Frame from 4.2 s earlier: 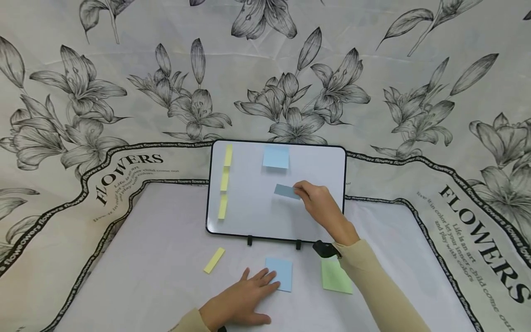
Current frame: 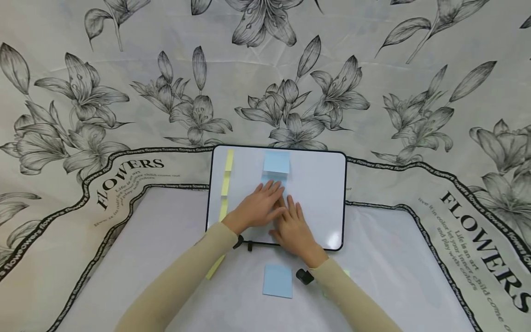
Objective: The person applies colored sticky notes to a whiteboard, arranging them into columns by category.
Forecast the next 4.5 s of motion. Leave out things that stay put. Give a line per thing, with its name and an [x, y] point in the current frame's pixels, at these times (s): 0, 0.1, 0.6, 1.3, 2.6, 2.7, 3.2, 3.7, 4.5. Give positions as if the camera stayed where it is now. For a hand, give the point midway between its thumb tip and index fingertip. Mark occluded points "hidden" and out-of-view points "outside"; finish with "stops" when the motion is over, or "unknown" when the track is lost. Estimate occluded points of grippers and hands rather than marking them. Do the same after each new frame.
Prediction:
left hand: [293, 198] [295, 195] [300, 191] [281, 188] [273, 207] [271, 216] [265, 255] [249, 278] [238, 285]

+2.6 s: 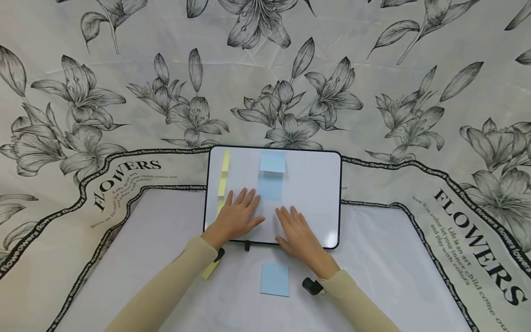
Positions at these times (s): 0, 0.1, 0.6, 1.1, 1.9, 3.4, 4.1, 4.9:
blue square sticky note: [275, 279] [275, 279] [275, 279] [275, 279] [275, 279] [271, 271] [272, 271] [272, 267]
left hand: [270, 207] [267, 215] [262, 254] [247, 277] [235, 284] [259, 298] [272, 295] [279, 301]
right hand: [285, 223] [288, 228] [292, 257] [297, 285] [282, 282] [288, 278] [287, 280] [288, 266]

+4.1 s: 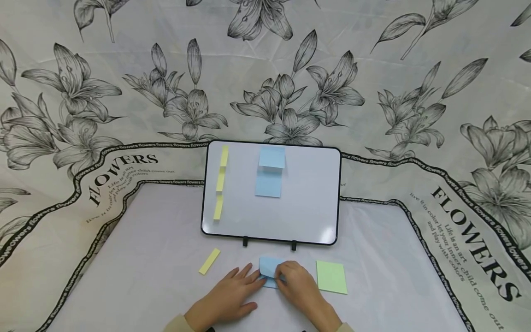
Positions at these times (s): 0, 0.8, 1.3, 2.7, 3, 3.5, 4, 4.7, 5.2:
blue square sticky note: [270, 267] [270, 263] [272, 257] [266, 198] [266, 198] [266, 199] [264, 209] stops
left hand: [270, 291] [277, 297] [277, 298] [278, 300] [278, 300] [277, 300] [278, 300] [277, 280] [281, 227]
right hand: [285, 276] [286, 263] [286, 251] [283, 200] [282, 199] [281, 200] [280, 212] [280, 228] [278, 235]

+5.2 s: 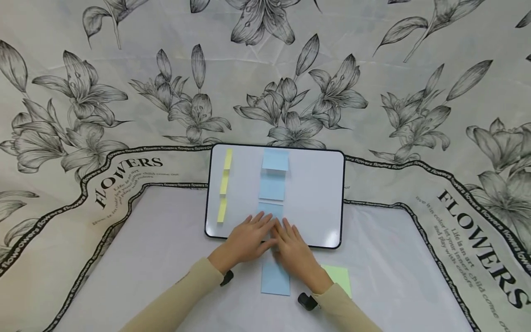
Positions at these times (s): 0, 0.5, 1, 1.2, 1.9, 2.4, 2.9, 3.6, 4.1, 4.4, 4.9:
left hand: [284, 230] [296, 219] [287, 217] [281, 215] [289, 217] [289, 219] [268, 219] [275, 246] [295, 267] [306, 280] [306, 281]
right hand: [281, 238] [282, 241] [281, 240] [281, 239] [282, 240] [282, 240] [285, 241] [324, 254] [353, 275] [353, 283] [346, 283]

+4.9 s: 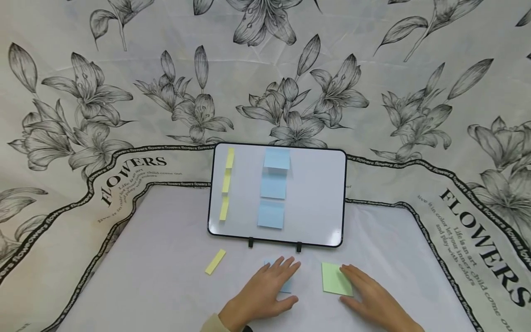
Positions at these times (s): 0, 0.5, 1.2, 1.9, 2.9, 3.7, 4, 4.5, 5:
green square sticky note: [336, 279] [335, 278] [332, 272] [324, 275] [330, 261] [335, 197] [322, 180] [318, 159] [318, 157]
left hand: [307, 278] [302, 273] [323, 294] [330, 304] [326, 301] stops
right hand: [348, 281] [347, 280] [346, 274] [339, 279] [344, 253] [355, 198] [343, 182] [339, 162] [337, 160]

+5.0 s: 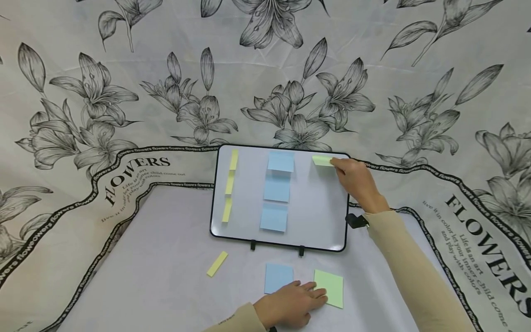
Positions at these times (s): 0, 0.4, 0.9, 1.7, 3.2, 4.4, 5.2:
left hand: [328, 306] [329, 307] [332, 308] [333, 209] [348, 176] [347, 181] [323, 232]
right hand: [342, 164] [339, 167] [333, 177] [327, 192] [312, 213] [317, 216] [342, 248]

